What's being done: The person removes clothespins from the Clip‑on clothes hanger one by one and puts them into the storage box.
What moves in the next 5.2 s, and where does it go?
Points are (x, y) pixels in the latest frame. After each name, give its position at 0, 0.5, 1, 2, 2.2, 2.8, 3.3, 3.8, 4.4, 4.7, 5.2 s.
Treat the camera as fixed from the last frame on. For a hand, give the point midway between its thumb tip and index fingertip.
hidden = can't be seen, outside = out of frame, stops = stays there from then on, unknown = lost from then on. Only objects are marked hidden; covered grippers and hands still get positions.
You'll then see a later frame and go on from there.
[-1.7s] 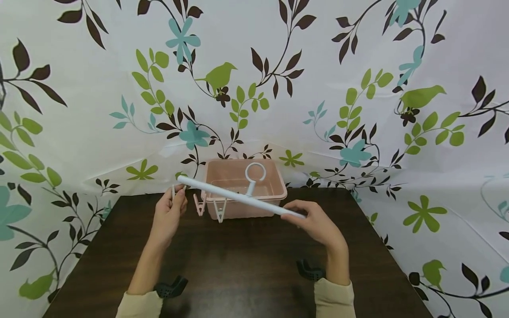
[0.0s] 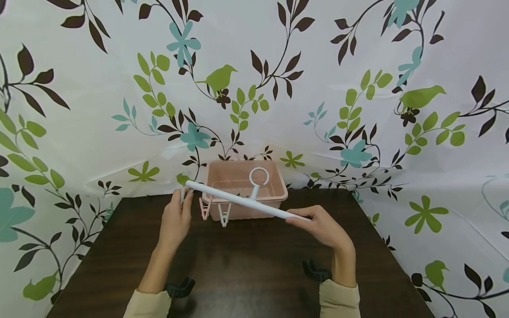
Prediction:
pale blue clip-on clothes hanger: (252, 203) (257, 202) (262, 199) (269, 187) (266, 184) (260, 179) (262, 179) (258, 178) (250, 182) stops
grey-blue clothespin: (183, 194) (191, 190) (194, 187) (212, 187) (214, 186) hidden hidden hidden hidden hidden hidden
pink clothespin: (205, 210) (212, 206) (217, 205) (226, 186) (223, 183) (217, 177) (218, 174) (213, 174) (198, 174) stops
pale green-white clothespin: (224, 216) (230, 213) (234, 211) (242, 194) (240, 191) (232, 186) (234, 184) (229, 184) (221, 191) stops
left hand: (184, 195) (189, 195) (192, 190) (212, 187) (214, 188) (220, 176) (216, 170) (204, 158) (199, 166) (205, 172) (204, 175)
right hand: (285, 219) (290, 218) (294, 217) (299, 209) (296, 207) (290, 204) (291, 202) (290, 201) (284, 204) stops

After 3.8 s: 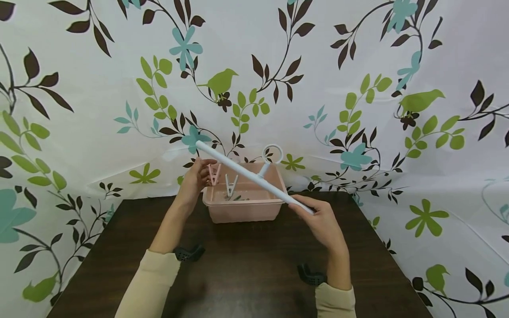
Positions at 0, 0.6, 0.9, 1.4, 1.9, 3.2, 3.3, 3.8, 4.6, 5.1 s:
pale blue clip-on clothes hanger: (258, 180) (251, 184) (251, 185) (249, 188) stops
pink clothespin: (214, 176) (199, 176) (197, 175) (195, 177) (195, 178) (197, 182) (198, 182) (199, 180) stops
pale green-white clothespin: (230, 186) (221, 193) (222, 193) (221, 197) (222, 197) (222, 200) (223, 200) (221, 198) (221, 194) (214, 196)
left hand: (205, 160) (200, 168) (206, 174) (205, 177) (204, 180) (204, 185) (204, 184) (202, 184) (199, 177) (196, 175)
right hand: (290, 203) (285, 206) (285, 206) (282, 208) (284, 208) (280, 210) stops

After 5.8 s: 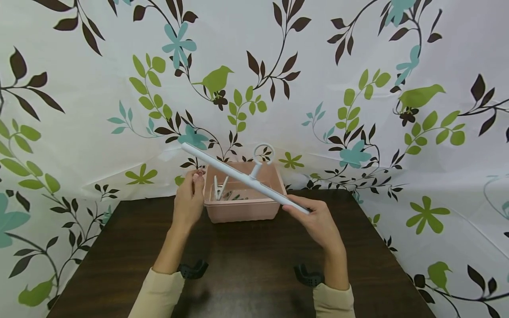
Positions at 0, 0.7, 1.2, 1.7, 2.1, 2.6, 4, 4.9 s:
pale blue clip-on clothes hanger: (251, 181) (252, 182) (251, 182) (250, 182) (251, 182) (251, 177) (240, 188) (242, 186)
pale green-white clothespin: (219, 189) (221, 189) (220, 190) (219, 190) (219, 189) (218, 183) (203, 186) (207, 185)
left hand: (197, 174) (224, 183) (226, 183) (222, 175) (220, 172) (215, 174) (206, 194) (208, 184)
right hand: (283, 204) (284, 204) (284, 205) (282, 205) (283, 204) (283, 201) (273, 208) (273, 208)

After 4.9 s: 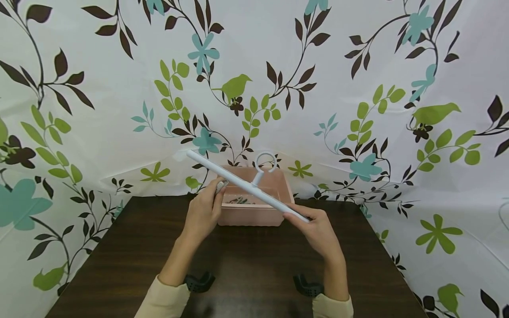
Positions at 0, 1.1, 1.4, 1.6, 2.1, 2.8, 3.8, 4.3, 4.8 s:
pale blue clip-on clothes hanger: (254, 189) (257, 187) (262, 184) (264, 183) (265, 184) (261, 187) (243, 216) (249, 253) (249, 256)
pale green-white clothespin: (220, 186) (218, 182) (223, 185) (229, 184) (234, 182) hidden hidden hidden hidden
left hand: (221, 185) (219, 183) (225, 187) (227, 186) (233, 183) (229, 177) (203, 210) (211, 253) (210, 261)
right hand: (283, 213) (287, 210) (292, 208) (293, 208) (295, 209) (291, 208) (277, 232) (286, 267) (281, 265)

